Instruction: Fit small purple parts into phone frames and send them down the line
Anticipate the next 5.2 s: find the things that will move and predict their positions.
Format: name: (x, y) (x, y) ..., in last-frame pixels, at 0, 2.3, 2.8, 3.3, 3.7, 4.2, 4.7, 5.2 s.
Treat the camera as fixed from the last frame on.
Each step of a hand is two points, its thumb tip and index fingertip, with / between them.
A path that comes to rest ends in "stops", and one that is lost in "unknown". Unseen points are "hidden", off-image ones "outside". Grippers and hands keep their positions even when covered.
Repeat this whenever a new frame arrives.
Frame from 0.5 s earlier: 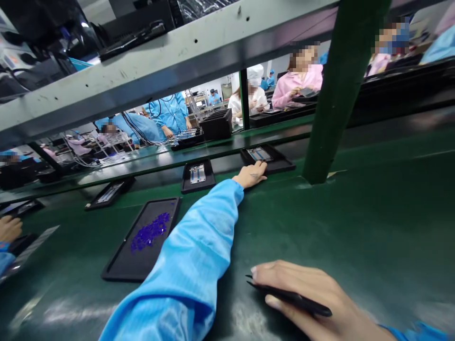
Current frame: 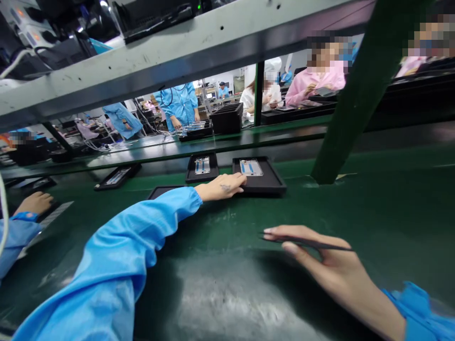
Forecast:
black tweezers: (306, 242) hidden hidden (244, 201) (252, 210) (239, 221) (237, 222) (240, 205)
black tray: (257, 175) (221, 278) stops
silver phone frame with blue strips: (251, 168) (224, 283) stops
left hand: (241, 190)/(243, 187) (156, 218)/(159, 217) (162, 219)/(158, 222) (189, 224)/(193, 228) (212, 221)/(214, 225) (212, 223)/(216, 225) (212, 221)/(217, 225) (207, 215)/(213, 222)

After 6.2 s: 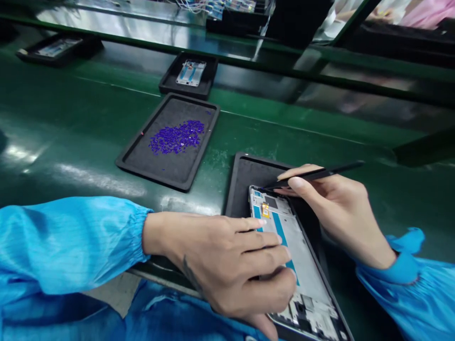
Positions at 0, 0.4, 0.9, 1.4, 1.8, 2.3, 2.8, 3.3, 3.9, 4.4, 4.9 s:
black tweezers: (311, 175) (310, 177) (319, 181) (313, 180) (314, 180) (315, 179) (316, 181) (315, 184) (321, 181) (339, 169) outside
black tray: (284, 251) (284, 251) (284, 251) (284, 251) (284, 251) (284, 251) (284, 251) (284, 251) (284, 251) (284, 251) (283, 205)
silver phone frame with blue strips: (291, 260) (294, 261) (293, 261) (293, 261) (293, 260) (293, 260) (293, 260) (292, 261) (283, 261) (272, 245) (267, 195)
left hand: (267, 318)/(291, 293) (269, 321)/(291, 291) outside/(282, 275) outside/(281, 270) outside/(282, 272) outside/(281, 272) outside/(280, 272) outside/(280, 271) outside/(277, 278) (258, 317)/(254, 272) (244, 244)/(230, 229)
right hand: (286, 176)/(279, 181) (284, 180)/(277, 185) (290, 181)/(281, 188) (287, 181)/(276, 189) (287, 181)/(278, 188) (290, 179)/(279, 187) (288, 182)/(278, 189) (286, 184)/(276, 192) (291, 181)/(280, 188) (308, 168)/(293, 168) (426, 170)/(385, 170)

